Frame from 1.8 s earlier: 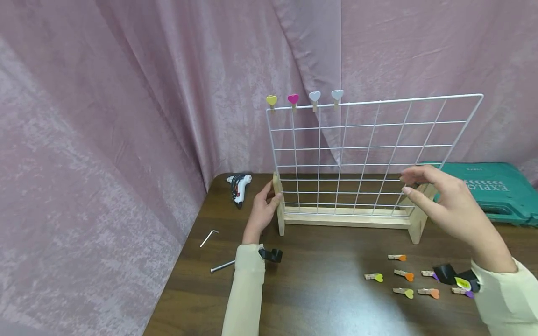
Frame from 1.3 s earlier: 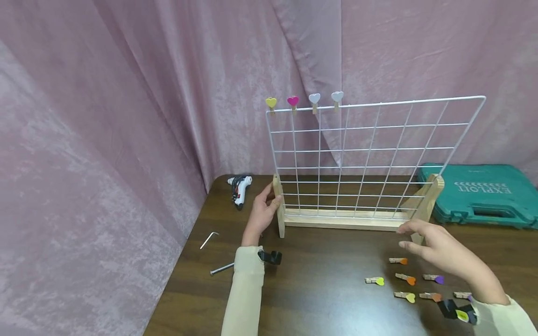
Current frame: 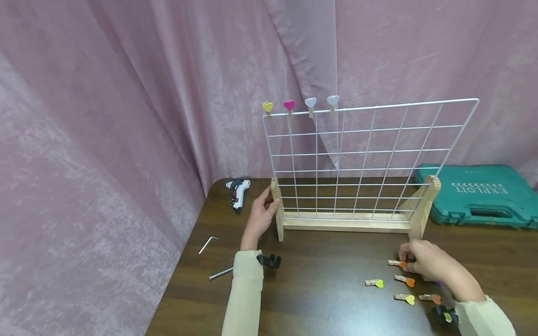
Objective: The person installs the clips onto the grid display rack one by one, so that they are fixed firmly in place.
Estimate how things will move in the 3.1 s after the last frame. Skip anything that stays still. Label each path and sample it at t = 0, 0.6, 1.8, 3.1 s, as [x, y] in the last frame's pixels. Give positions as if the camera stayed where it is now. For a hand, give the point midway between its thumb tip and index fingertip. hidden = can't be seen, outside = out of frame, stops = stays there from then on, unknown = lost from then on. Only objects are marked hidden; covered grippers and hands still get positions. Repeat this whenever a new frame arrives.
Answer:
orange heart wooden clip: [398, 264] [388, 254] [385, 218] [362, 108]
right hand: [400, 266] [389, 253] [383, 215] [361, 106]

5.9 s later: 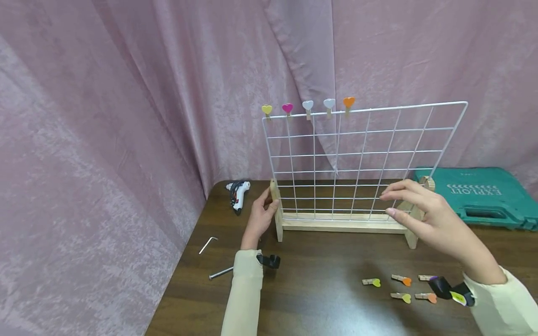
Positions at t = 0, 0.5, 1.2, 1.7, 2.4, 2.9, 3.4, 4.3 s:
yellow-green heart wooden clip: [372, 282] [372, 282] [372, 282] [370, 286] [362, 277] [367, 240] [381, 173] [370, 101]
right hand: [382, 207] [365, 251] [373, 286] [375, 285] [361, 272] [364, 236] [380, 172] [368, 99]

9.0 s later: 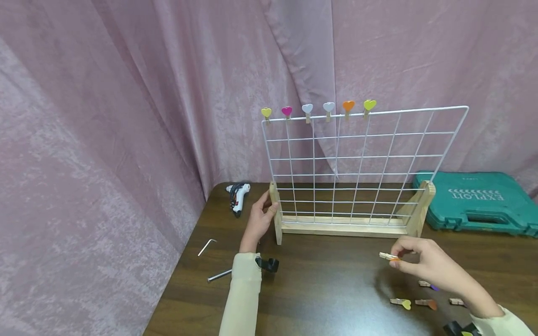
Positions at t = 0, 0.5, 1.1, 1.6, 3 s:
orange heart wooden clip: [389, 258] [393, 241] [401, 182] [398, 135] [386, 108]
right hand: [388, 261] [390, 238] [403, 181] [405, 136] [384, 108]

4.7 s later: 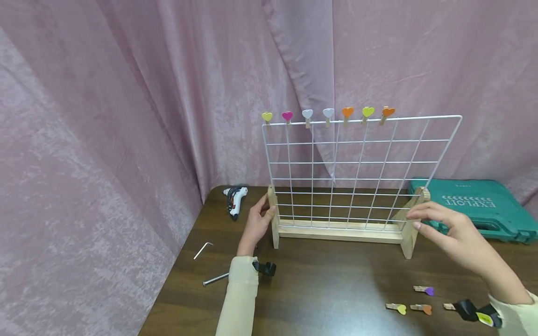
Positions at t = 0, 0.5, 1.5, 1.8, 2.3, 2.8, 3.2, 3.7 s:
purple heart wooden clip: [425, 290] [425, 290] [424, 293] [418, 284] [411, 258] [410, 239] [413, 206] [420, 131]
right hand: [406, 221] [408, 268] [424, 292] [417, 286] [408, 261] [408, 245] [415, 207] [418, 127]

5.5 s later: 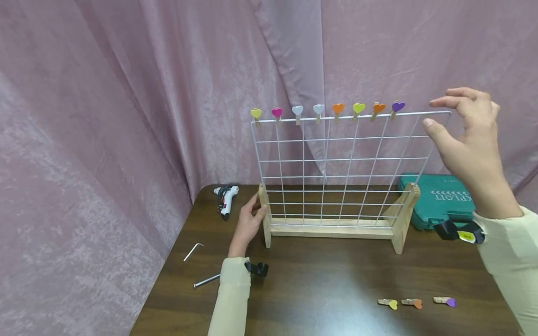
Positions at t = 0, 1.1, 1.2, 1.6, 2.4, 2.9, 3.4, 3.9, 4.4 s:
yellow heart wooden clip: [388, 303] [388, 303] [388, 303] [388, 303] [386, 308] [378, 300] [385, 283] [400, 250] [425, 193]
right hand: [424, 113] [391, 267] [388, 280] [384, 303] [388, 309] [375, 301] [379, 284] [397, 250] [422, 190]

